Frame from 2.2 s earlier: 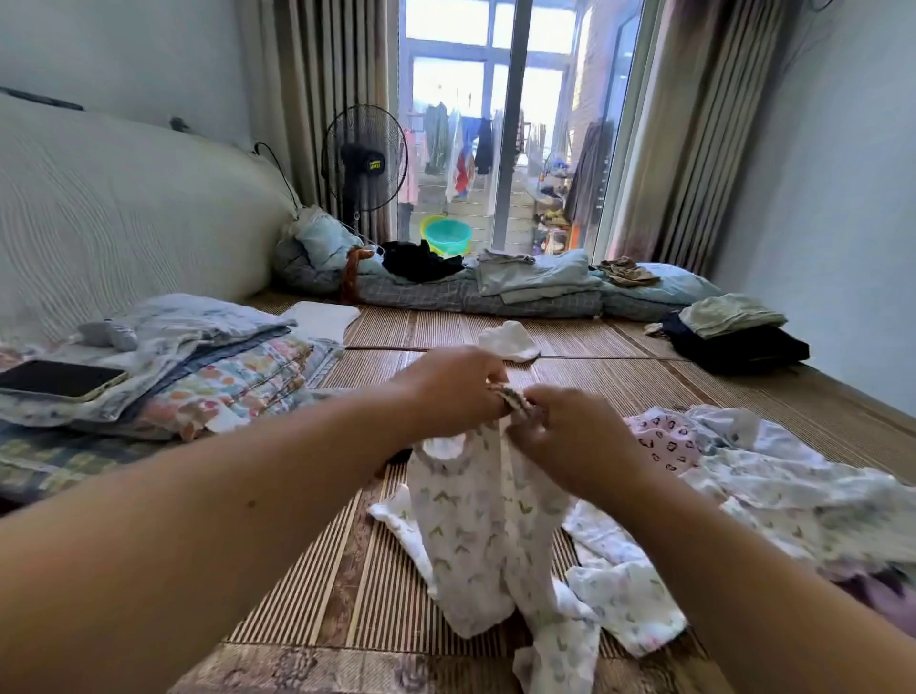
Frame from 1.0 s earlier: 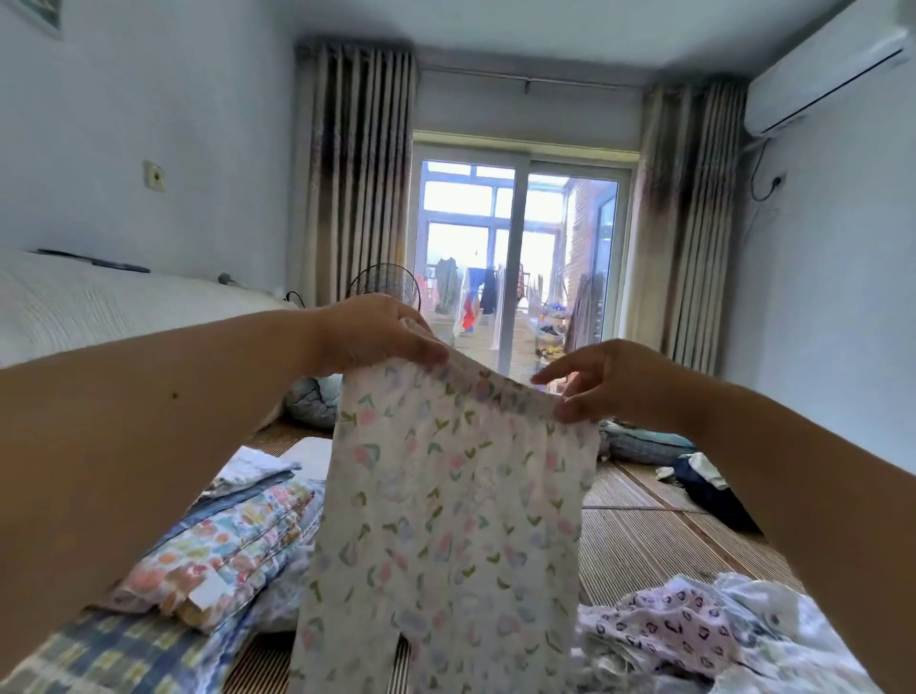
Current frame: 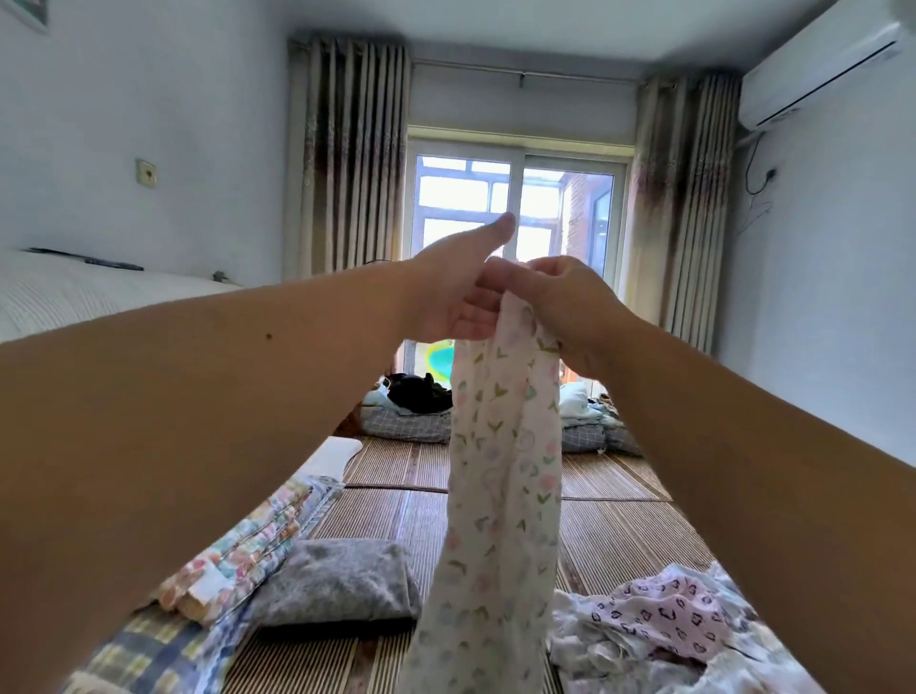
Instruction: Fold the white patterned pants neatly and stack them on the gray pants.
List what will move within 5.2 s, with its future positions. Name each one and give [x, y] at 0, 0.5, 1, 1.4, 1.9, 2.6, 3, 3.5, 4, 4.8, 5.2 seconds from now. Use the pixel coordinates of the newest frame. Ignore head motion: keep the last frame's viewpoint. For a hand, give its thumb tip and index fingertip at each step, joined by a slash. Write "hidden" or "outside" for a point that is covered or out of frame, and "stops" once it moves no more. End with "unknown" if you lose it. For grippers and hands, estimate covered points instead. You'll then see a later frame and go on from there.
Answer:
white tulip-patterned pants: [498, 501] [497, 519] [483, 532] [494, 417] outside outside outside outside outside [349, 534] [346, 556]
left hand: [518, 225]/[525, 300] [494, 325]/[499, 325] [494, 372]/[487, 378] [501, 362]/[490, 364] outside outside outside outside/[397, 682] outside/[427, 687] [334, 502]/[363, 473] [354, 545]/[344, 514]
right hand: [478, 260]/[501, 281] [557, 308]/[536, 309] [539, 365]/[533, 362] [541, 360]/[534, 356] outside outside outside outside/[542, 682] outside/[487, 688] [369, 544]/[394, 514] [380, 545]/[382, 530]

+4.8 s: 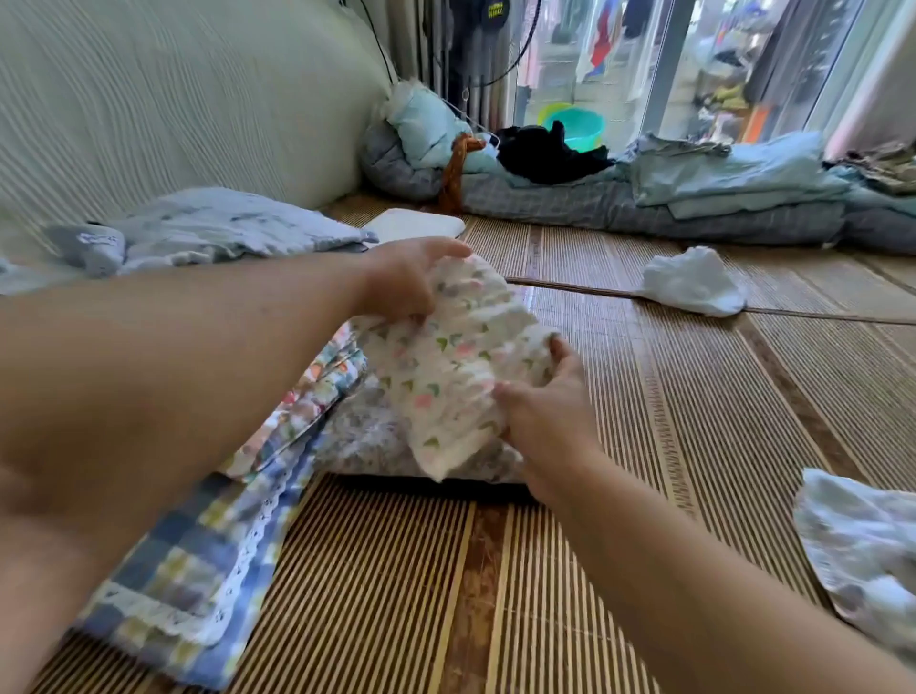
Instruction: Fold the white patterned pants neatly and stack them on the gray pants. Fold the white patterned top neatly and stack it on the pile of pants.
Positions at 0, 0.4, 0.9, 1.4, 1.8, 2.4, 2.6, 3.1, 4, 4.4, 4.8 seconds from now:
white tulip-patterned pants: [455, 365] [452, 396] [458, 395] [437, 389] stops
left hand: [424, 300]/[474, 252] [462, 368]/[445, 319] [464, 414]/[443, 339] outside/[915, 595] outside outside unknown
right hand: [492, 381]/[536, 330] [509, 381]/[511, 353] [466, 406]/[499, 359] outside outside unknown

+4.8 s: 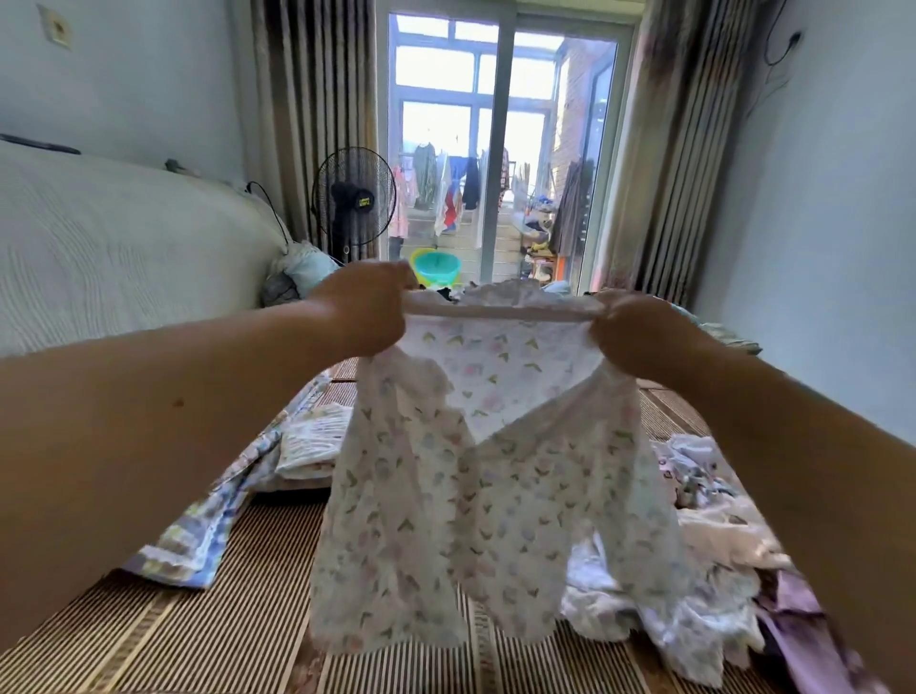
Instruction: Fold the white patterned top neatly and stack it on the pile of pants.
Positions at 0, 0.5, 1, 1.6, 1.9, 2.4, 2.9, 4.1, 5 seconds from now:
white tulip-patterned top: [487, 479] [485, 462] [454, 541] [423, 555] [424, 571] [412, 589] [417, 592] [390, 628] [437, 630]
right hand: [604, 325]/[596, 338] [580, 245]/[578, 274] [501, 403]/[509, 413] [449, 495]/[450, 480] [445, 553]/[458, 547] [459, 568]/[455, 562] [442, 519]/[439, 509] [444, 657]/[456, 610] [673, 525]/[663, 530]

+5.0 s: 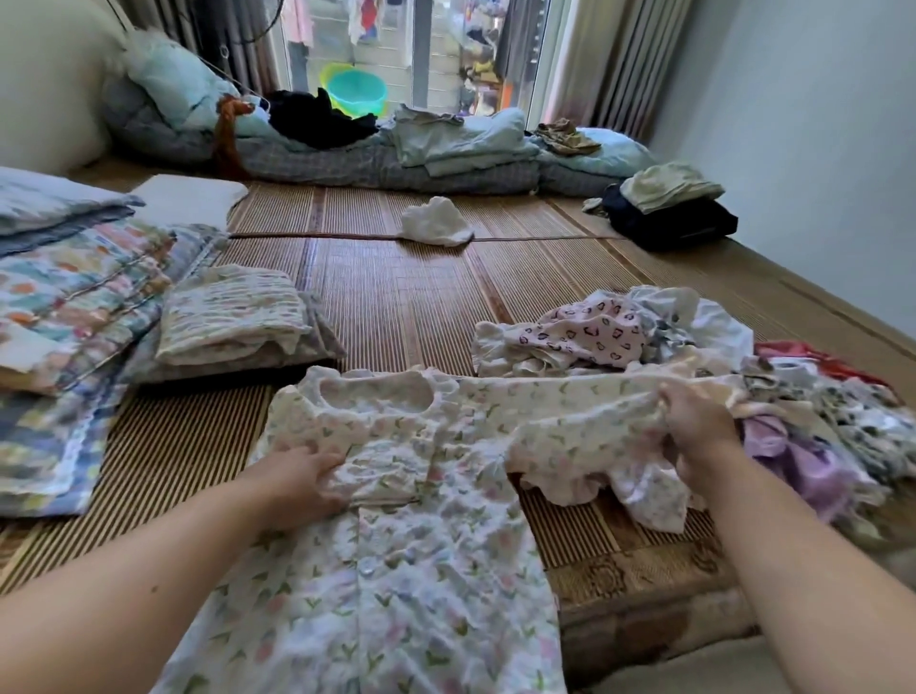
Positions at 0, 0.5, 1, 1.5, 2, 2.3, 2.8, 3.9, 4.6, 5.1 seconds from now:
white tulip-patterned top: [394, 529] [382, 523] [367, 512] [377, 502] [359, 466] [367, 488] [342, 517] [380, 563] [397, 532] [270, 315]
left hand: [357, 494]/[342, 449] [354, 504]/[349, 454] [279, 402]/[279, 386] [320, 378]/[314, 383] [246, 428]/[256, 394] [189, 545]/[269, 489] [315, 670]/[354, 609] [318, 500]/[315, 497] [351, 532]/[329, 447] [235, 326]/[233, 263]
right hand: [659, 391]/[646, 396] [571, 324]/[569, 342] [465, 374]/[467, 358] [427, 400]/[438, 381] [476, 416]/[469, 415] [441, 528]/[435, 487] [433, 481]/[417, 458] [432, 505]/[435, 532] [428, 500]/[446, 462] [326, 292]/[336, 254]

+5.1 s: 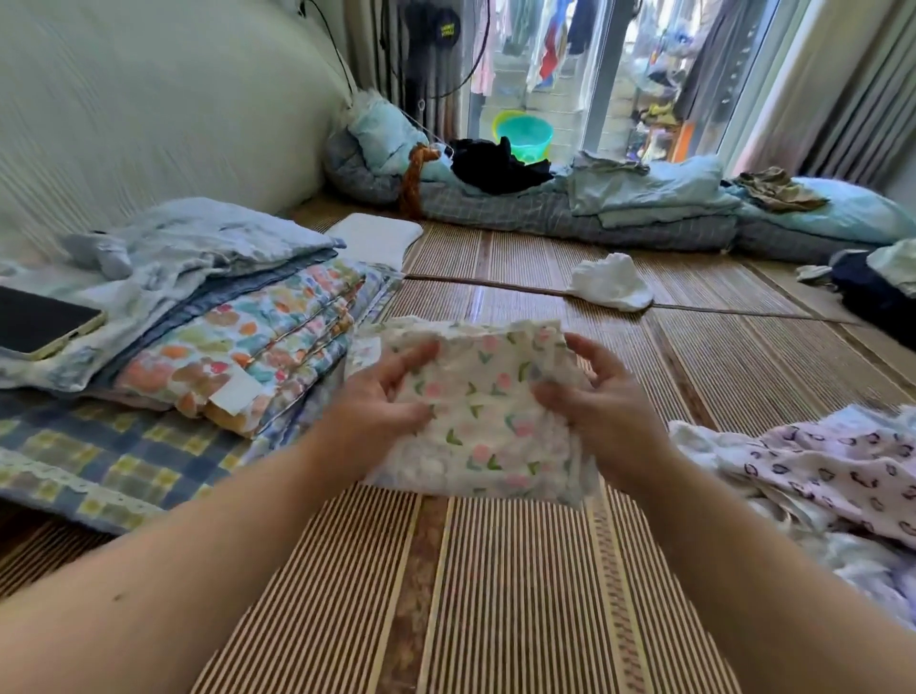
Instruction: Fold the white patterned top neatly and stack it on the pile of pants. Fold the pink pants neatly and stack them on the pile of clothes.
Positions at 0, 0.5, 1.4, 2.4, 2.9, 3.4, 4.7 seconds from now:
white tulip-patterned top: [472, 412] [408, 356] [437, 396] stops
pale pink pants: outside outside outside outside [715, 585] [871, 493] outside
left hand: [430, 412]/[440, 341] [389, 349]/[381, 326] outside/[892, 667] outside [709, 302]/[665, 308] outside/[691, 639] outside/[842, 546]
right hand: [534, 390]/[549, 342] [432, 348]/[445, 322] outside outside outside outside outside/[737, 623]

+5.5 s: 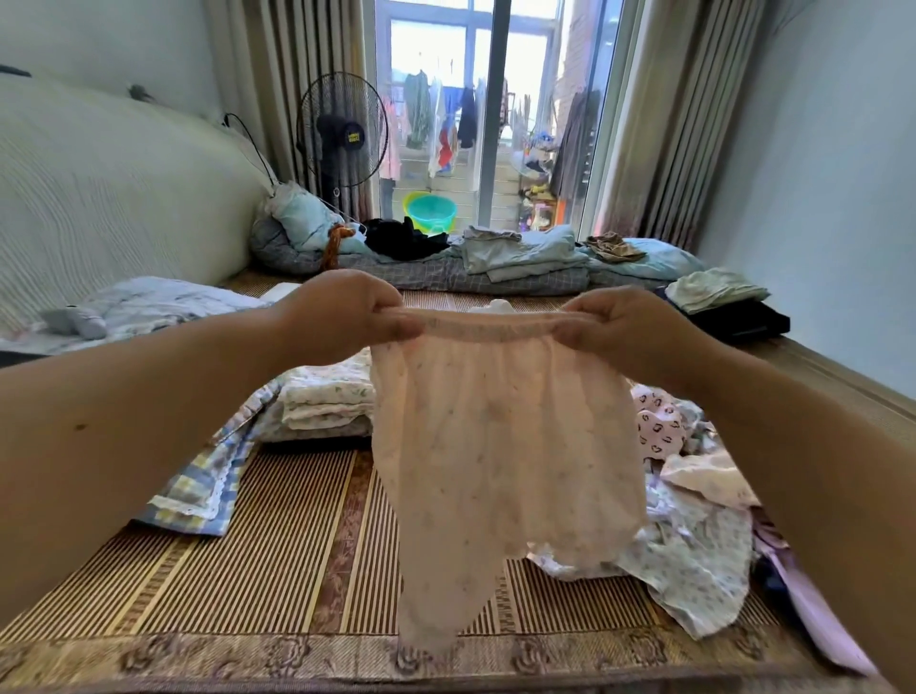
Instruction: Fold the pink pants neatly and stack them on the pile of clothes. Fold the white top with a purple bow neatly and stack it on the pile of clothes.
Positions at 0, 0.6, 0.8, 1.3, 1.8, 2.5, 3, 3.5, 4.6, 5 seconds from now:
pale pink pants: [494, 444] [454, 443] [471, 430] [441, 438] [463, 398] [448, 560] [439, 513] [439, 525] [342, 375] [349, 361]
left hand: [422, 325]/[376, 337] [487, 234]/[492, 299] [497, 304]/[490, 288] [458, 305]/[440, 321] [451, 312]/[438, 320] [429, 664]/[427, 659] [414, 447]/[399, 447] [423, 497]/[388, 468] [334, 366]/[342, 344] [370, 357]/[349, 334]
right hand: [548, 327]/[546, 338] [447, 292]/[460, 299] [476, 304]/[481, 306] [500, 299]/[482, 295] [479, 292]/[482, 304] [491, 644]/[490, 649] [464, 443]/[478, 440] [455, 493]/[469, 475] [340, 379]/[357, 349] [379, 375]/[402, 339]

